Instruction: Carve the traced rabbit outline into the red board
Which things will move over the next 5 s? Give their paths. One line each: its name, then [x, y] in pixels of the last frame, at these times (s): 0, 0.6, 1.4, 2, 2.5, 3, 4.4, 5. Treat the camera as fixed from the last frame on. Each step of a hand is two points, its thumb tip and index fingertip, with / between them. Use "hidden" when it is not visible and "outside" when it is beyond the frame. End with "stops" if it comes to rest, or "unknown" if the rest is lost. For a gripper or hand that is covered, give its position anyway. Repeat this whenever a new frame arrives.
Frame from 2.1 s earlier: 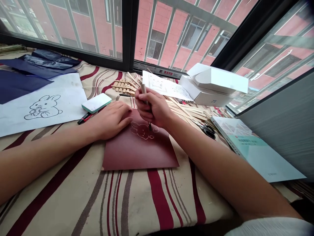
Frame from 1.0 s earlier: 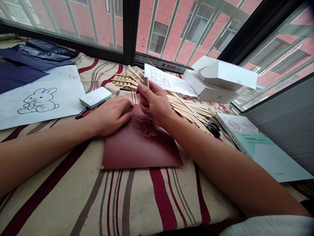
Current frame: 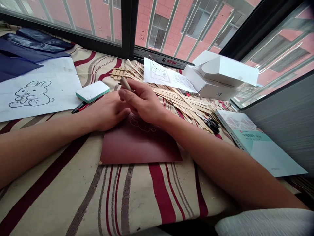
wooden-handled carving knife: [133, 100] [135, 100] [139, 97] [153, 97] [150, 95] [147, 94] [149, 99] [149, 94]
right hand: [116, 92]/[126, 99] [119, 85]/[131, 96] [126, 84]/[137, 98] [149, 72]/[153, 91] [139, 66]/[146, 91] [132, 75]/[141, 93] [137, 77]/[146, 98] [134, 70]/[143, 92]

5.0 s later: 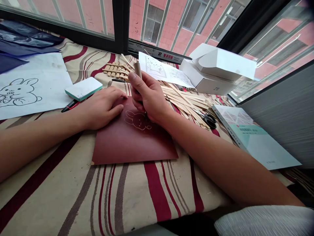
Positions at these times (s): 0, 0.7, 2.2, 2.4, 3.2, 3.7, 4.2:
wooden-handled carving knife: [141, 90] [126, 95] [138, 93] [131, 96] [144, 96] [158, 112] [162, 83]
right hand: [123, 63]/[136, 87] [108, 82]/[121, 99] [123, 78]/[129, 91] [112, 83]/[125, 97] [130, 70]/[141, 88] [143, 99]/[153, 112] [149, 53]/[151, 78]

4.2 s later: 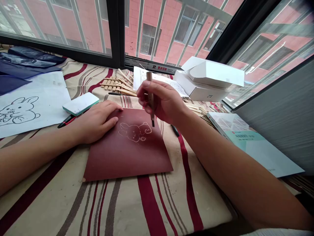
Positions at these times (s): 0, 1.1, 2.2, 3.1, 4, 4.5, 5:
wooden-handled carving knife: [151, 99] [138, 106] [119, 113] [124, 110] [136, 107] [129, 108] [120, 113]
right hand: [136, 75]/[141, 95] [124, 75]/[135, 101] [90, 96]/[114, 110] [100, 95]/[116, 111] [127, 75]/[132, 101] [106, 81]/[123, 104] [96, 101]/[115, 118]

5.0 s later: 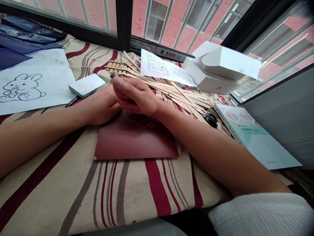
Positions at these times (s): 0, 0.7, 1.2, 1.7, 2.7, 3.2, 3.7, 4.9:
wooden-handled carving knife: [129, 95] [126, 98] [130, 93] [132, 92] [152, 85] [161, 113] [158, 82] [152, 87]
right hand: [105, 79]/[124, 99] [104, 80]/[124, 99] [111, 79]/[129, 98] [114, 74]/[127, 94] [137, 48]/[148, 84] [138, 79]/[153, 97] [145, 39]/[150, 77] [136, 50]/[146, 78]

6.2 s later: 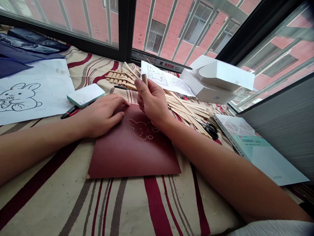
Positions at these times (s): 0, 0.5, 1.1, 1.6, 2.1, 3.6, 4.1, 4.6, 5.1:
wooden-handled carving knife: [148, 100] [145, 100] [149, 100] [149, 99] [135, 103] [141, 100] [146, 100] [149, 100] [166, 108]
right hand: [133, 74]/[143, 93] [129, 79]/[138, 96] [134, 77]/[142, 95] [138, 79]/[142, 94] [118, 89]/[129, 102] [127, 85]/[138, 103] [133, 77]/[140, 98] [132, 69]/[146, 96] [146, 88]/[158, 106]

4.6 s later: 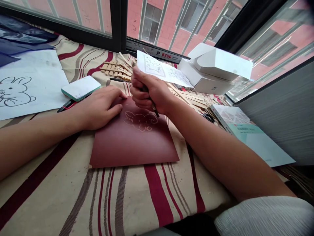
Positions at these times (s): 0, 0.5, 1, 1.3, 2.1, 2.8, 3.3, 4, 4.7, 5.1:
wooden-handled carving knife: [147, 90] [164, 98] [148, 90] [144, 92] [135, 95] [133, 97] [143, 91] [146, 92] [149, 91] [136, 94]
right hand: [127, 57]/[143, 87] [143, 77]/[156, 97] [139, 39]/[139, 81] [136, 50]/[139, 87] [111, 71]/[129, 98] [110, 73]/[127, 97] [127, 59]/[139, 88] [132, 63]/[141, 89] [136, 63]/[142, 86] [112, 77]/[129, 95]

